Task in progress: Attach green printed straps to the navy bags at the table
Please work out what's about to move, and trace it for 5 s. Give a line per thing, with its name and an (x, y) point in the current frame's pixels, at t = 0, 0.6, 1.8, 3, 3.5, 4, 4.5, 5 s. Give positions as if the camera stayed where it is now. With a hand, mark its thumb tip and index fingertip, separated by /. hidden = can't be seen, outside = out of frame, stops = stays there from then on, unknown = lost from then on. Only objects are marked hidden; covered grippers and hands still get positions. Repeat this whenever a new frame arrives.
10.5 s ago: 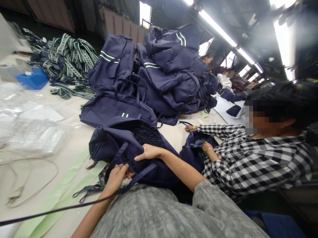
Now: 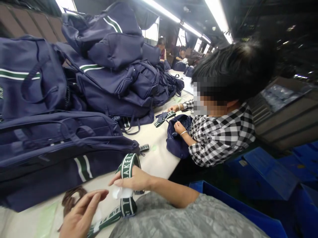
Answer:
green strap with white lettering: (127, 177) (135, 177) (127, 177) (126, 179) (114, 185) (97, 174) (115, 153) (91, 152)
white paper band: (121, 192) (131, 184) (121, 187) (122, 189) (119, 196) (151, 162) hidden hidden
left hand: (98, 195)/(105, 193) (126, 187)/(129, 187) (121, 187)/(120, 187) (118, 192)/(114, 201) (106, 182)/(105, 193) (77, 172)/(79, 166) (104, 148)/(103, 137) unknown
right hand: (113, 185)/(108, 186) (132, 162)/(122, 172) (126, 196)/(129, 187) (120, 196)/(119, 186) (130, 193)/(131, 190) (151, 154)/(152, 146) (118, 162)/(126, 160) (140, 133)/(148, 140)

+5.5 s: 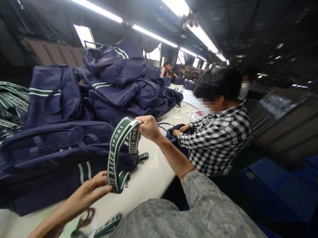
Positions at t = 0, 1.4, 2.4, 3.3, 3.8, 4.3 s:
green strap with white lettering: (119, 142) (113, 164) (118, 165) (112, 190) (94, 181) (82, 185)
white paper band: hidden hidden hidden (111, 165) (122, 163) (129, 164)
left hand: (113, 186)/(115, 184) (107, 135)/(109, 130) (114, 143)/(110, 137) (105, 192)/(112, 154) (77, 185)/(84, 160) (70, 182)/(79, 160)
right hand: (133, 123)/(141, 129) (120, 173)/(122, 178) (101, 204)/(100, 183) (113, 199)/(111, 190) (122, 167)/(124, 170) (137, 164)/(134, 165)

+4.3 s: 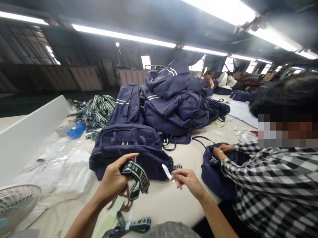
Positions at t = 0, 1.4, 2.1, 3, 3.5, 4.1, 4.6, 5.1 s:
green strap with white lettering: (137, 177) (140, 169) (141, 174) (137, 168) (141, 165) (151, 189) (148, 201) (155, 190)
white paper band: (167, 173) (161, 178) (158, 187) (154, 182) (154, 204) (155, 187) (158, 199) (163, 171)
left hand: (131, 172)/(137, 156) (133, 167)/(141, 151) (130, 168)/(139, 154) (136, 161)/(138, 146) (140, 151)/(138, 146) (155, 179)/(156, 177) (156, 194)/(156, 186) (159, 191)/(160, 195)
right hand: (175, 175)/(172, 175) (149, 183)/(152, 180) (156, 183)/(161, 191) (146, 189)/(146, 178) (151, 189)/(151, 184) (149, 180)/(154, 179) (155, 180)/(152, 175) (152, 180)/(157, 174)

